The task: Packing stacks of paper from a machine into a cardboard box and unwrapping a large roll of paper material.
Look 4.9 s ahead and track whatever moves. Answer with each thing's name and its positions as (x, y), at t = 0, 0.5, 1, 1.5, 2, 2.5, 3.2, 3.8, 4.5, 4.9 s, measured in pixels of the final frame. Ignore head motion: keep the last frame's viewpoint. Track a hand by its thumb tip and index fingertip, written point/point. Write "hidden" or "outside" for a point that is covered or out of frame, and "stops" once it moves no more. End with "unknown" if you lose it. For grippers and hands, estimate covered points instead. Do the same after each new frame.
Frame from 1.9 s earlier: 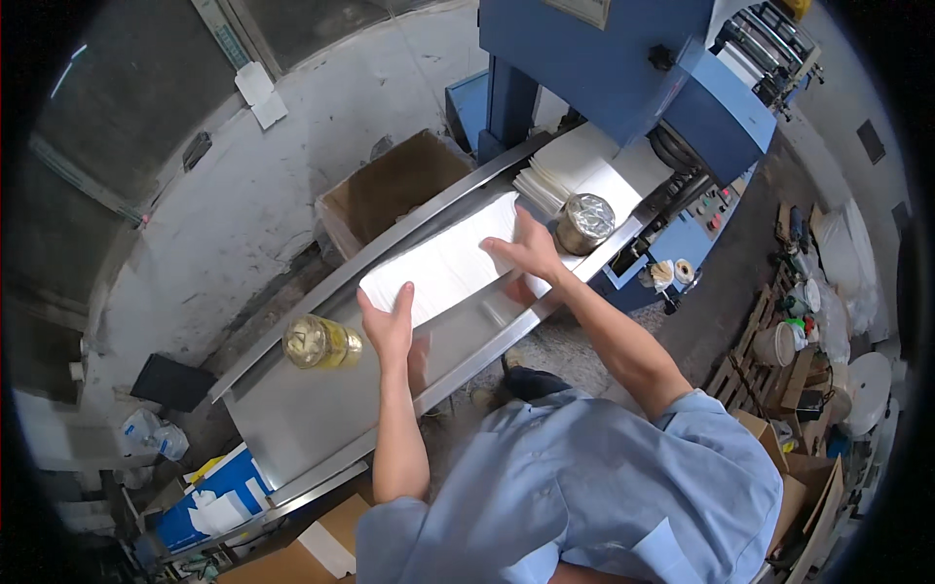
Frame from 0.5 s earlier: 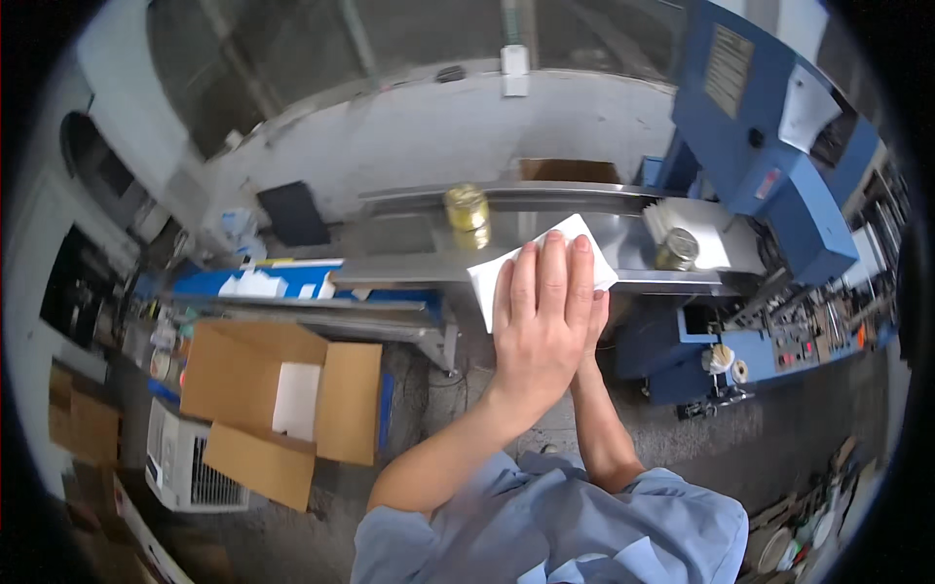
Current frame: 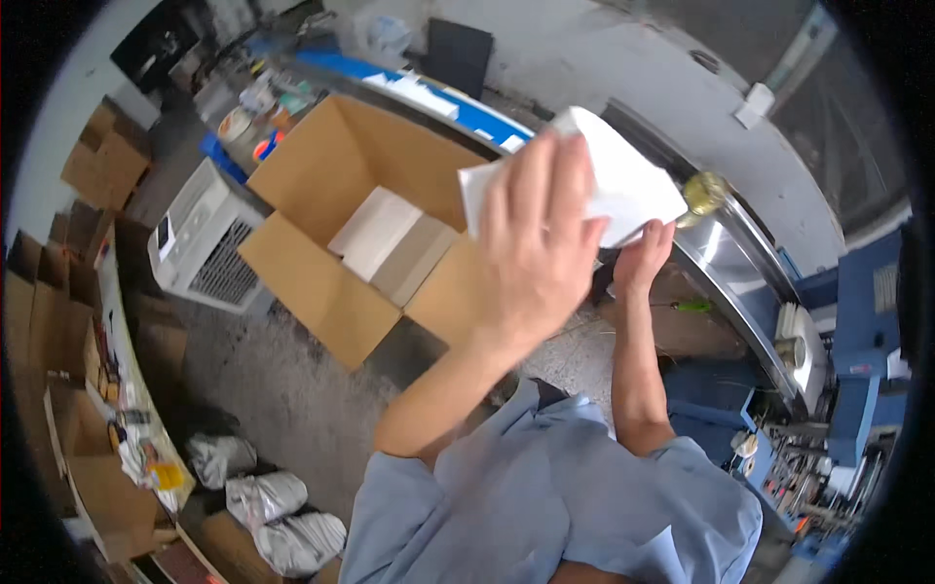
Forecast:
long stack of white paper: (602, 182) (359, 151) (355, 188) (355, 215) (368, 226) (362, 221) (359, 216) (354, 208) stops
left hand: (596, 220)/(569, 140) (336, 166)/(297, 162) (335, 206)/(319, 211) (340, 235)/(330, 243) (356, 242)/(345, 249) (348, 233)/(336, 241) (345, 234)/(335, 243) (367, 222)/(356, 238) (355, 323)/(324, 326) (348, 355)/(351, 367)
right hand: (653, 217)/(660, 196) (400, 137)/(415, 117) (377, 180)/(387, 163) (367, 203)/(376, 188) (380, 218)/(382, 200) (380, 212)/(386, 189) (374, 205)/(380, 184) (371, 230)/(374, 226) (340, 246)/(347, 253) (372, 275)/(380, 281)

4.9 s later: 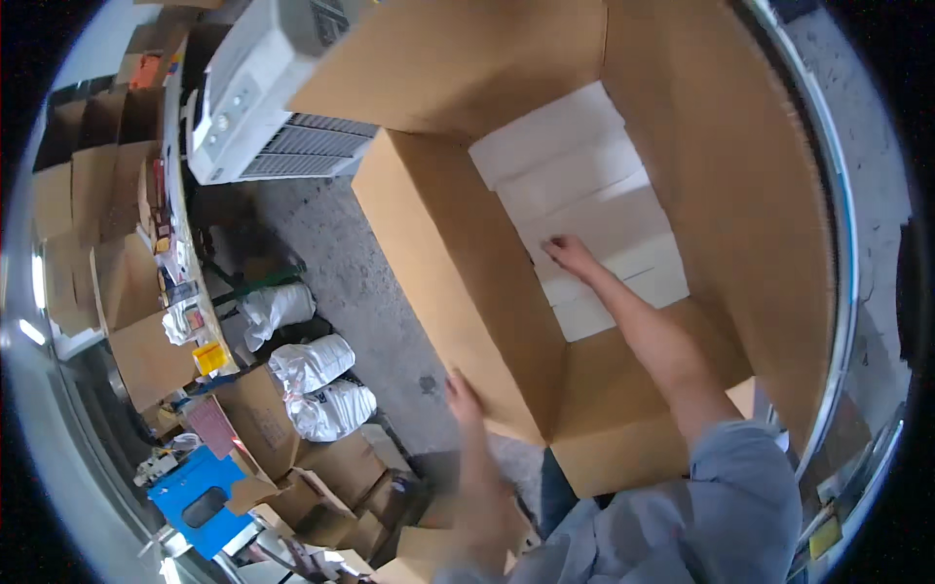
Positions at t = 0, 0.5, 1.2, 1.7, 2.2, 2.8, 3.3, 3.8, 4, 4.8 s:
left hand: (463, 372)/(461, 369) (603, 404)/(549, 339) (496, 397)/(493, 403) (509, 564)/(524, 554) (549, 580)/(561, 572) outside outside (781, 575)/(776, 564) outside/(766, 578) outside
right hand: (549, 243)/(556, 244) (646, 358)/(654, 339) (556, 527)/(567, 519) (529, 532)/(528, 520) (526, 533)/(526, 528) (556, 528)/(554, 522) (587, 553)/(584, 549) (608, 564)/(605, 558) (624, 578)/(623, 572) outside

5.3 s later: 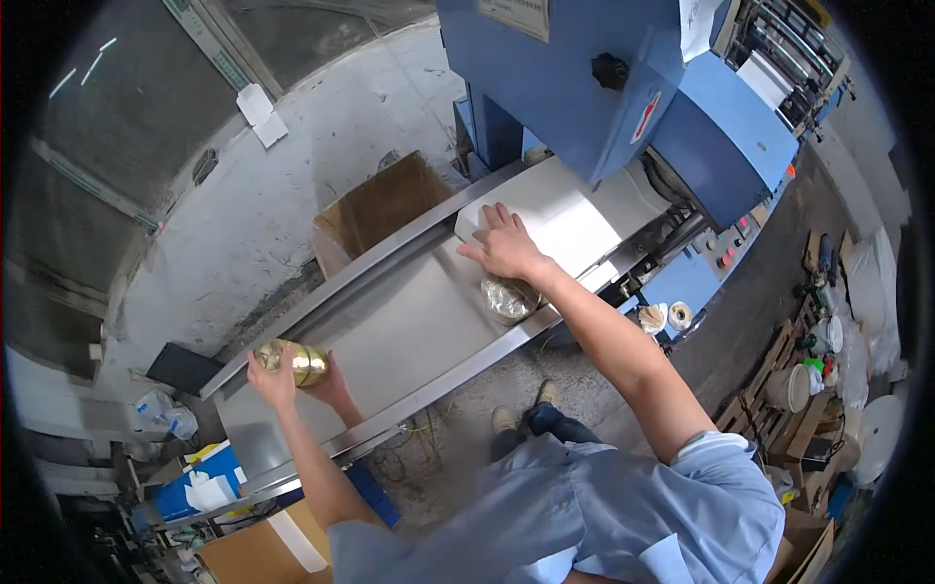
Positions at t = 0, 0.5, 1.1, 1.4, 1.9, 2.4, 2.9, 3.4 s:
jar of yellow liquid: (289, 362) (439, 262) (471, 239) (471, 239) (471, 239) hidden hidden hidden
small batch of white paper sheets: (485, 219) (491, 219) (517, 209) (517, 209) (517, 209) hidden hidden hidden
left hand: (289, 348)/(249, 351) (455, 275)/(412, 244) (487, 327)/(484, 308) (590, 416)/(592, 404) (615, 453)/(611, 438) (676, 463)/(670, 448) (744, 420)/(740, 409) (794, 368)/(788, 360)
right hand: (464, 251)/(477, 235) (474, 252)/(481, 234) (604, 481)/(610, 483) (599, 507)/(600, 515) (623, 474)/(621, 472) (653, 503)/(645, 510) (701, 483)/(693, 487) (735, 439)/(728, 446)

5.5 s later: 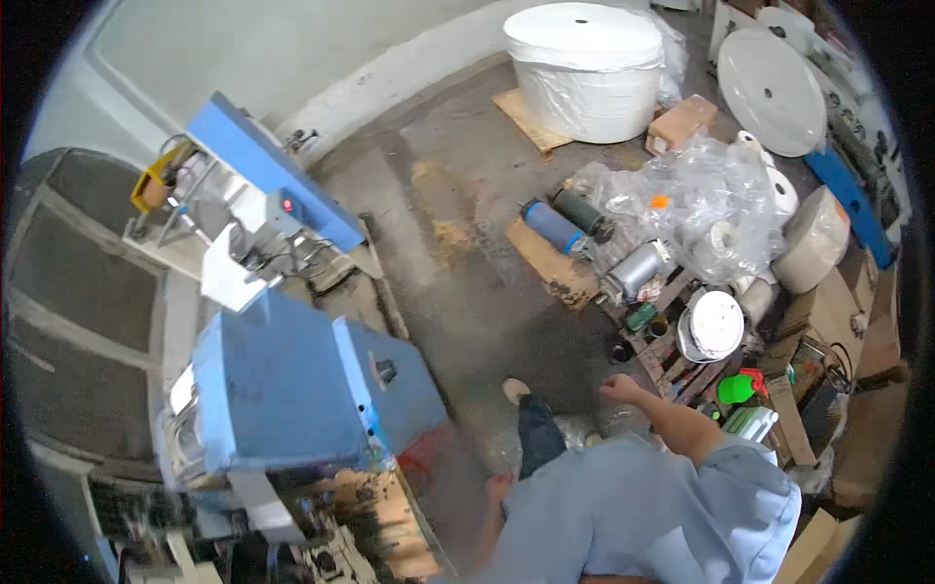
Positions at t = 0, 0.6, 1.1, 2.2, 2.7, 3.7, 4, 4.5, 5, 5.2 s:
clear plastic roll wrapping: (587, 101) (587, 101) (587, 101) (587, 101) (556, 117) (545, 132) (550, 126) (555, 138) (563, 152) (552, 141)
left hand: (515, 478)/(515, 483) (442, 345)/(442, 342) (423, 275)/(422, 281) (416, 173)/(416, 179) (459, 108)/(456, 111) (521, 103)/(530, 103) (526, 99)/(535, 98) (532, 117)/(542, 114) (539, 125)/(548, 121) (531, 116)/(540, 108)
right hand: (602, 393)/(609, 394) (573, 328)/(580, 334) (527, 239)/(532, 244) (524, 140)/(522, 148) (580, 85)/(578, 93) (529, 125)/(525, 130) (568, 100)/(574, 111) (594, 108)/(597, 113) (595, 119)/(598, 125) (570, 107)/(579, 106)

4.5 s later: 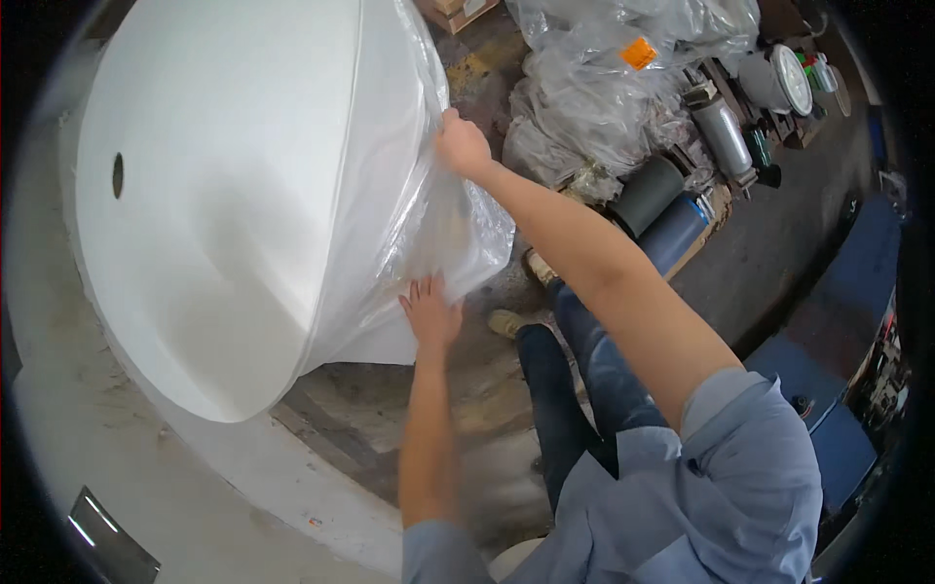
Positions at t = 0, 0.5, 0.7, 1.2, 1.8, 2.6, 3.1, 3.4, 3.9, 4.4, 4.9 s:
clear plastic roll wrapping: (427, 226) (440, 208) (457, 237) (414, 221) (333, 271) (269, 280) (238, 256) (233, 229) (232, 225) (188, 155) (241, 157)
left hand: (459, 302)/(437, 275) (450, 275)/(424, 252) (470, 307)/(437, 286) (545, 430)/(533, 425) (519, 477)/(521, 469) (343, 477)/(348, 477) (278, 471)/(283, 472) (261, 456)/(266, 456) (173, 385)/(178, 386) (125, 314)/(128, 313) (113, 300)/(115, 296)
right hand: (436, 131)/(447, 124) (443, 132)/(450, 127) (450, 203)/(450, 175) (345, 349)/(316, 327) (253, 369)/(231, 339) (197, 329)/(189, 296) (188, 298)/(181, 269) (191, 286)/(190, 257) (179, 279)/(188, 254) (135, 189)/(143, 169) (168, 170)/(185, 155)

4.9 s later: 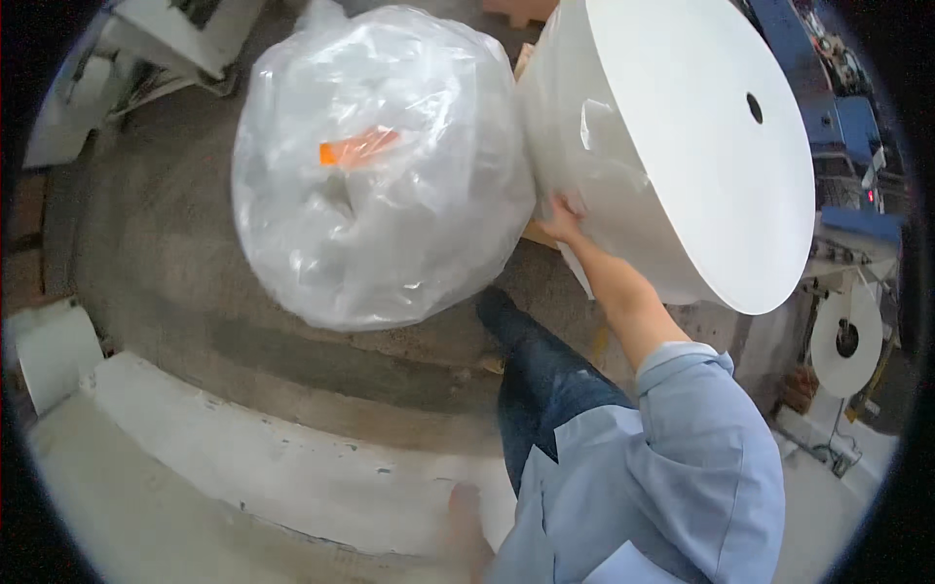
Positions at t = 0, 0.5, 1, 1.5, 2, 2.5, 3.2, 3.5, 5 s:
clear plastic roll wrapping: (581, 182) (581, 208) (584, 174) (574, 170) (574, 160) (561, 154) (593, 145) (594, 147) (598, 172)
left hand: (468, 489)/(462, 484) (461, 361)/(451, 354) (593, 162)/(580, 153) (557, 205)/(550, 199) (573, 167)/(565, 165) (581, 192)/(571, 179) (597, 132)/(610, 131) (601, 132)/(613, 130) (600, 137)/(607, 139)
right hand: (532, 222)/(547, 195) (527, 231)/(539, 211) (579, 209)/(602, 198) (590, 180)/(594, 180) (595, 197)/(599, 192) (558, 143)/(556, 158) (584, 165)/(582, 170) (580, 169)/(580, 173) (575, 171)/(568, 182)

